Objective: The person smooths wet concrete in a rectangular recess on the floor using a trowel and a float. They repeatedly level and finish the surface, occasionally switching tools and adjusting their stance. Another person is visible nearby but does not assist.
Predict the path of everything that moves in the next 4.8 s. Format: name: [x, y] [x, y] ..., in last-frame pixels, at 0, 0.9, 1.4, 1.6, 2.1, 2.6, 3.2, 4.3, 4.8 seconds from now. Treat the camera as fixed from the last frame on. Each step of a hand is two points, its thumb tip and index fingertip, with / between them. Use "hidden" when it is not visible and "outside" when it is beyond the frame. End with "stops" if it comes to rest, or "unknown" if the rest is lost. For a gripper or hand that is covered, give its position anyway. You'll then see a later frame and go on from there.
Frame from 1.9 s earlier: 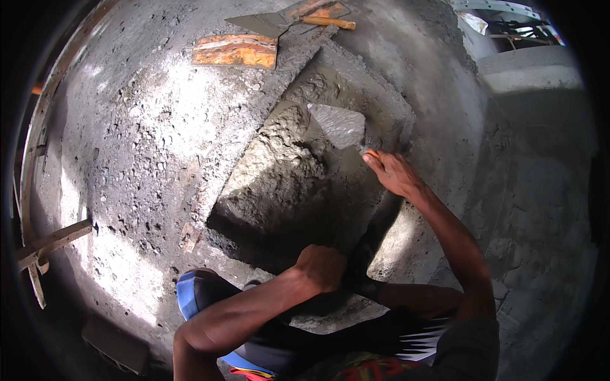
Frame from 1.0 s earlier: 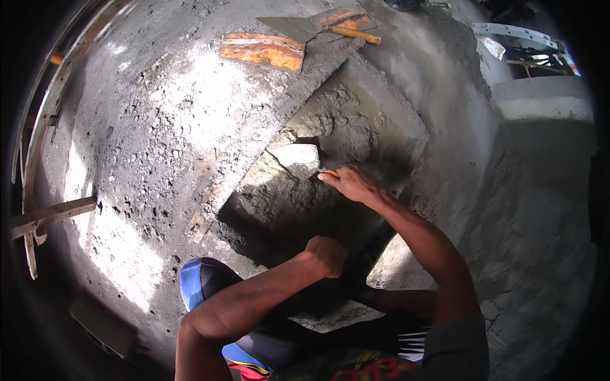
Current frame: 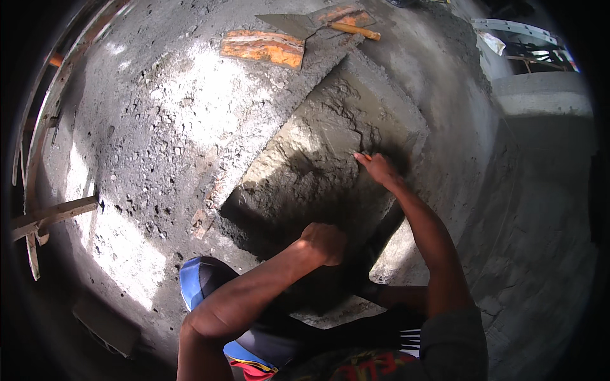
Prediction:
mortar-coated steel trowel with orange and grey handle: [347, 146] [370, 140] [370, 151] [354, 131] [364, 144] [371, 154] [377, 158] [323, 133] [348, 119]
right hand: [356, 156]/[371, 166] [378, 149]/[387, 164] [378, 160]/[393, 175] [362, 144]/[376, 160] [371, 157]/[389, 167] [378, 164]/[394, 173] [383, 167]/[392, 174] [330, 143]/[335, 156] [355, 125]/[360, 141]

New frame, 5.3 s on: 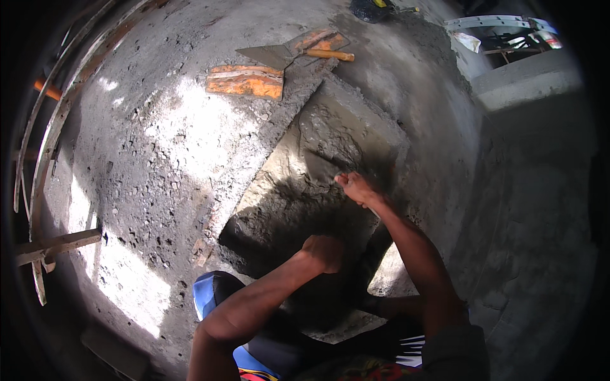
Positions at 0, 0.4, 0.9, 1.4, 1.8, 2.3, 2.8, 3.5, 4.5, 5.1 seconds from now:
mortar-coated steel trowel with orange and grey handle: [327, 171] [302, 173] [326, 125] [341, 140] [309, 168] [320, 159] [340, 123] [330, 120] [315, 182] [308, 183]
left hand: [330, 262]/[329, 259] [335, 269]/[336, 267] [324, 268]/[323, 267] [326, 264]/[324, 262] [327, 261]/[326, 261] [322, 265]/[320, 265] [320, 266]/[319, 267] [324, 267]/[322, 266] [335, 267]/[332, 267] [336, 269]/[335, 270]
right hand: [335, 173]/[340, 178] [307, 183]/[318, 187] [329, 130]/[334, 143] [346, 151]/[353, 161] [311, 180]/[319, 186] [324, 167]/[332, 179] [346, 126]/[351, 140] [334, 129]/[341, 145] [323, 191]/[326, 206] [315, 191]/[319, 197]

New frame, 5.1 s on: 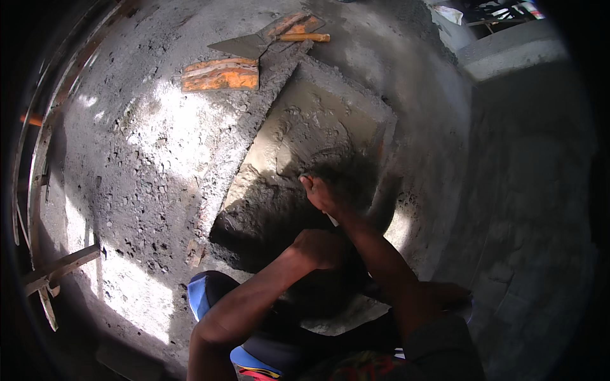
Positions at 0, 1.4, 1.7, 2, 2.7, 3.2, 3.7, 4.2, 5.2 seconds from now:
mortar-coated steel trowel with orange and grey handle: [295, 170] [331, 158] [332, 112] [298, 152] [310, 141] [344, 128] [336, 146] [312, 145] [346, 134]
left hand: [330, 255]/[329, 256] [318, 244]/[316, 242] [317, 253]/[314, 252] [312, 252]/[312, 250] stops
right hand: [302, 177]/[308, 183] [336, 164]/[346, 169] [336, 119]/[342, 134] [306, 159]/[312, 169] [315, 150]/[320, 161] [349, 136]/[344, 150] [344, 154]/[347, 165] [324, 157]/[330, 168] [355, 151]/[364, 151]

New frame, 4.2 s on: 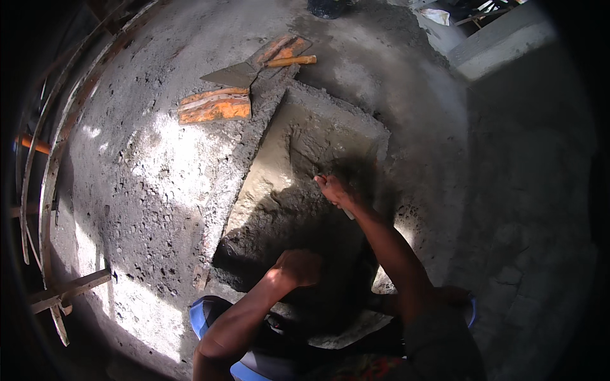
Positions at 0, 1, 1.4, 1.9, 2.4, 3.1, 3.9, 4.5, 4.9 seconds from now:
mortar-coated steel trowel with orange and grey handle: [308, 169] [339, 155] [310, 190] [344, 175] [345, 174] [356, 148] [331, 139] [339, 165] [341, 157]
right hand: [319, 179]/[327, 189] [349, 171]/[358, 169] [309, 203]/[308, 215] [344, 180]/[336, 192] [342, 183]/[339, 193] [356, 153]/[356, 171] [335, 144]/[336, 157] [345, 170]/[348, 190] [339, 166]/[336, 179]

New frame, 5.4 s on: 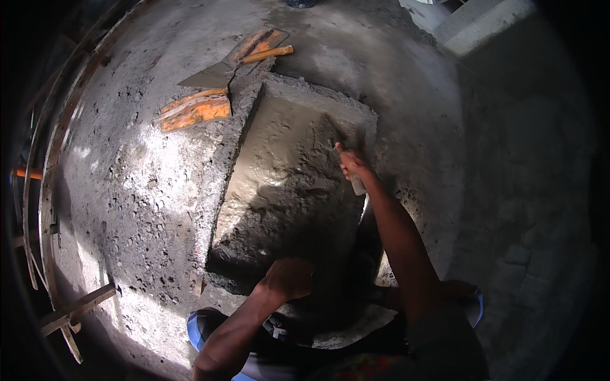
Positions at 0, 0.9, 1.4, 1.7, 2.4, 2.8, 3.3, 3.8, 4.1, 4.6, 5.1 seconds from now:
mortar-coated steel trowel with orange and grey handle: [333, 136] [301, 143] [294, 153] [285, 187] [300, 197] [310, 138] [291, 182] [298, 221] [305, 169] [290, 160] [298, 173]
left hand: [304, 279]/[305, 277] [308, 278]/[309, 274] [317, 283]/[317, 280] [317, 290]/[318, 290] [235, 325]/[225, 306] [205, 361]/[207, 357] [208, 353]/[208, 346] [212, 353]/[213, 346] [213, 349]/[214, 344] [220, 346]/[224, 337] [228, 333]/[227, 325]
right hand: [336, 142]/[339, 161] [300, 154]/[312, 160] [313, 172]/[325, 171] [294, 193]/[315, 195] [312, 197]/[332, 188] [328, 146]/[350, 146] [308, 184]/[326, 176] [317, 221]/[339, 206] [321, 169]/[343, 159] [305, 164]/[328, 163] [316, 177]/[341, 174]

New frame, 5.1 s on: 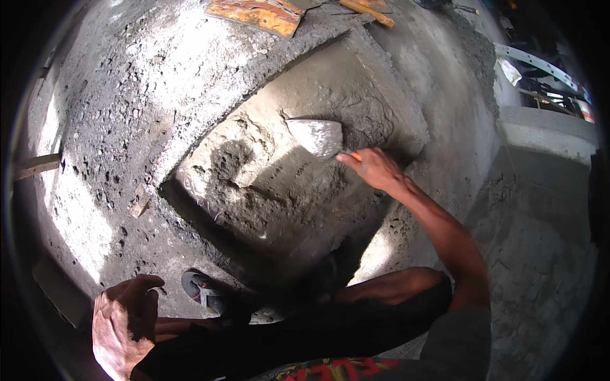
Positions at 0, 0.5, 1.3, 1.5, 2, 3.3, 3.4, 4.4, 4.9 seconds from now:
mortar-coated steel trowel with orange and grey handle: [323, 140] [359, 116] [280, 140] [309, 135] [286, 129] [318, 109] [329, 116] [393, 123] [306, 154]
left hand: [152, 299]/[153, 289] [146, 313]/[150, 302] [160, 319]/[159, 307] [157, 324]/[149, 308] [163, 333]/[163, 318] [168, 336]/[166, 319] [165, 335]/[163, 317] [165, 339]/[159, 328] [167, 318]/[166, 308]
right hand: [342, 157]/[366, 171] [371, 134]/[388, 153] [301, 158]/[305, 154] [331, 146]/[341, 153] [306, 139]/[329, 146] [330, 118]/[349, 141] [344, 126]/[363, 147] [402, 136]/[409, 160] [325, 169]/[343, 188]

